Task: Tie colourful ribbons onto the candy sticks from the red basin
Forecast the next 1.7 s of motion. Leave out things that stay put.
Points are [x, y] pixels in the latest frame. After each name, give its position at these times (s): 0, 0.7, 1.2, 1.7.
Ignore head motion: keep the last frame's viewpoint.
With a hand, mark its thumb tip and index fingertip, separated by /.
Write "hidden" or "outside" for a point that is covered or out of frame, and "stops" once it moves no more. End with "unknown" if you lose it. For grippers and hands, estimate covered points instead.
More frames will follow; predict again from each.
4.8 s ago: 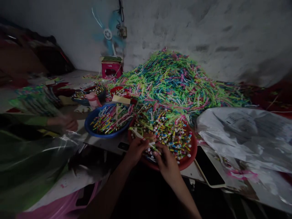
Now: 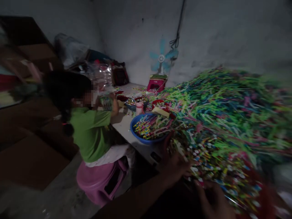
candy stick with pale green ribbon: [186, 159] [187, 159] [186, 160] [168, 136]
left hand: [195, 164]/[188, 153] [194, 163]/[188, 154] [193, 165]/[191, 161] [173, 137]/[168, 129]

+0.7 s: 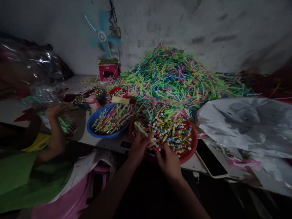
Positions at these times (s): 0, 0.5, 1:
candy stick with pale green ribbon: [147, 135] [145, 136] [127, 122]
left hand: [151, 135]/[148, 130] [150, 138]/[150, 135] [130, 122]/[126, 116]
right hand: [157, 148]/[158, 149] [155, 148]/[153, 147] [155, 146]/[155, 140]

